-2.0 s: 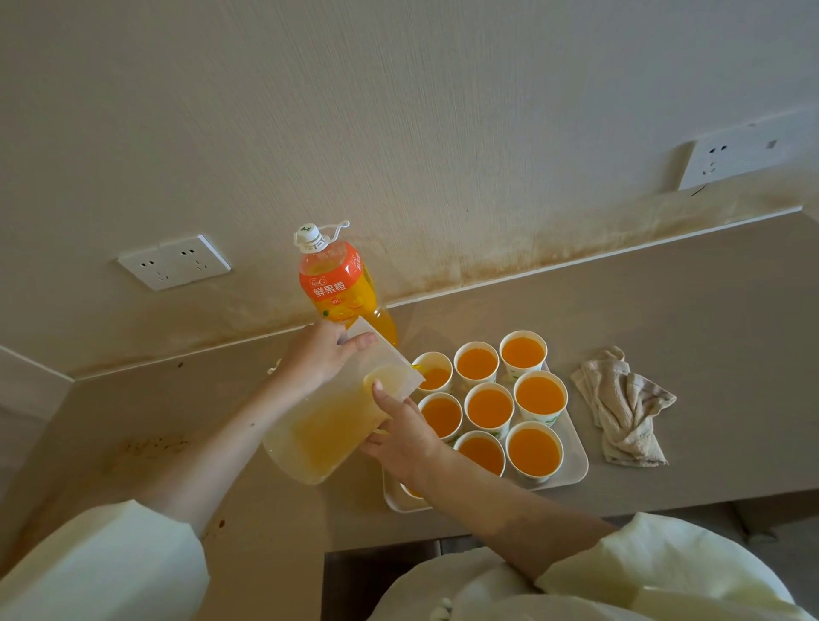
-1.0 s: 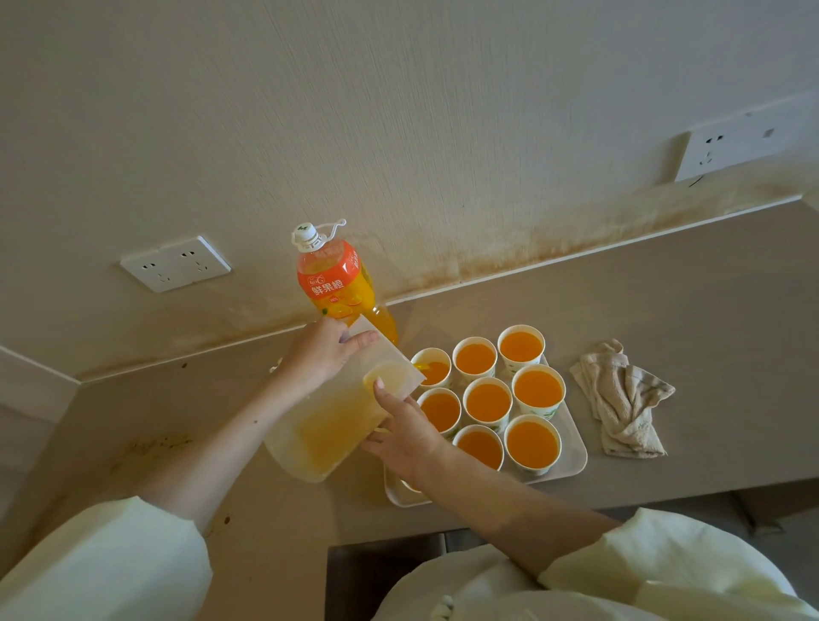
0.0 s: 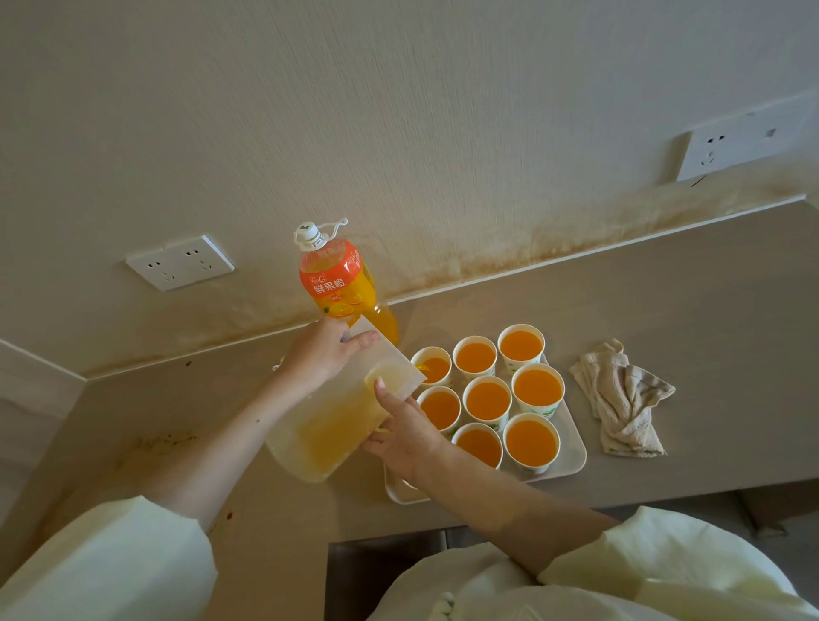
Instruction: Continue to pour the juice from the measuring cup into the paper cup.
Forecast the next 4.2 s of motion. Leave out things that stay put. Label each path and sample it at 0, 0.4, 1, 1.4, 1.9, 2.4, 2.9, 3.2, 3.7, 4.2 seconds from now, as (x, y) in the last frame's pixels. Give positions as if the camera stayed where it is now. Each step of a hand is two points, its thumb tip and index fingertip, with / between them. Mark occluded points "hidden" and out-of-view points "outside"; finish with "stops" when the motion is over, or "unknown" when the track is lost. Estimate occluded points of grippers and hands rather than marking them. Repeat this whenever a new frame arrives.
right hand: (370, 382)/(375, 380) (370, 381)/(375, 379) (368, 379)/(374, 377) (368, 377)/(372, 375) (367, 377)/(373, 375) (365, 378)/(370, 375) (367, 376)/(374, 372) (370, 374)/(376, 371) (372, 374)/(380, 371) (367, 375)/(388, 367)

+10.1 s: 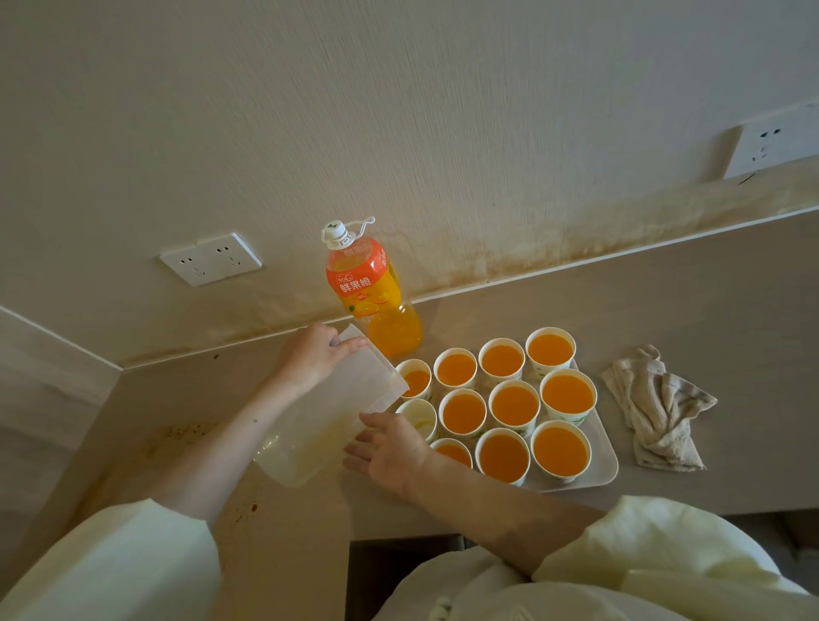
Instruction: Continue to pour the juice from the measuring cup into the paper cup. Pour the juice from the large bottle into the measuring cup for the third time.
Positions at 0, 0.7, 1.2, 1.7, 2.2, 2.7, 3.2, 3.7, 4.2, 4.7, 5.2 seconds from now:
translucent plastic measuring cup: (328, 407) (329, 406) (332, 400) (336, 394) (339, 386) (334, 391) (332, 402) (382, 298) (470, 256) (495, 278) (490, 279)
left hand: (366, 338)/(327, 352) (370, 338)/(330, 351) (377, 332)/(340, 345) (385, 328)/(350, 339) (401, 327)/(363, 329) (383, 330)/(348, 337) (326, 338)/(308, 375) (331, 270)/(334, 305) (419, 252)/(434, 263) (448, 275)/(461, 276) (439, 268)/(443, 271)
right hand: (355, 420)/(359, 419) (354, 421)/(356, 420) (358, 417)/(359, 413) (360, 414)/(358, 411) (360, 419)/(353, 413) (358, 422)/(353, 413) (363, 427)/(347, 407) (404, 328)/(418, 291) (505, 273)/(511, 244) (525, 298)/(528, 263) (535, 287)/(544, 257)

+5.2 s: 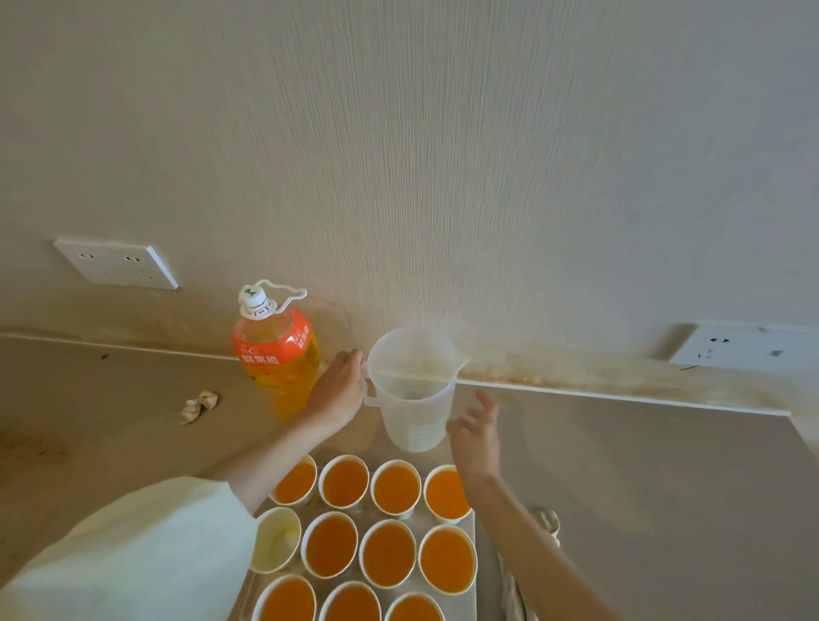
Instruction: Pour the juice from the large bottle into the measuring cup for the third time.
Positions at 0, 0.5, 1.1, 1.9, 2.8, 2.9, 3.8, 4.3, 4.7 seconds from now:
large orange juice bottle: (282, 360) (282, 360) (275, 366) (280, 359) (277, 361) (289, 363) (250, 356) (243, 369) (253, 378)
small white bottle cap: (252, 296) (260, 297) (259, 298) (210, 308) (265, 450) stops
left hand: (362, 364)/(367, 367) (254, 287)/(265, 276) (269, 298)/(247, 293) (221, 306)/(210, 313) (286, 421)/(264, 391) (282, 407)/(266, 355) (257, 385)/(238, 330) (268, 394)/(257, 319) (266, 402)/(274, 328)
right hand: (451, 424)/(473, 389) (275, 360)/(310, 318) (247, 351)/(275, 306) (253, 352)/(283, 303) (251, 349)/(284, 301) (252, 351)/(285, 303) (263, 346)/(303, 325) (261, 373)/(308, 322) (287, 373)/(338, 333)

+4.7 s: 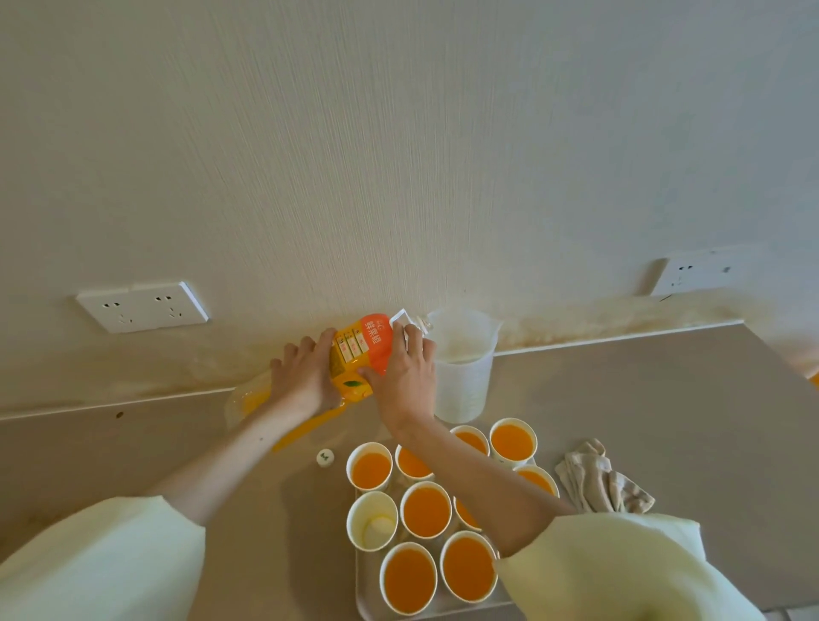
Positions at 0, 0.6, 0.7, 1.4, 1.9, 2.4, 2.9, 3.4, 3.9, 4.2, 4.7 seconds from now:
large orange juice bottle: (321, 378) (325, 370) (325, 369) (327, 352) (327, 351) (325, 350) (323, 347) stops
left hand: (340, 396)/(330, 329) (337, 392)/(339, 318) (337, 389)/(341, 315) (333, 360)/(348, 297) (330, 362)/(347, 297) (329, 363)/(347, 297) (333, 359)/(350, 294) (333, 359)/(349, 294) (339, 355)/(352, 290) stops
right hand: (361, 361)/(397, 318) (372, 352)/(416, 310) (374, 351)/(418, 308) (377, 344)/(423, 305) stops

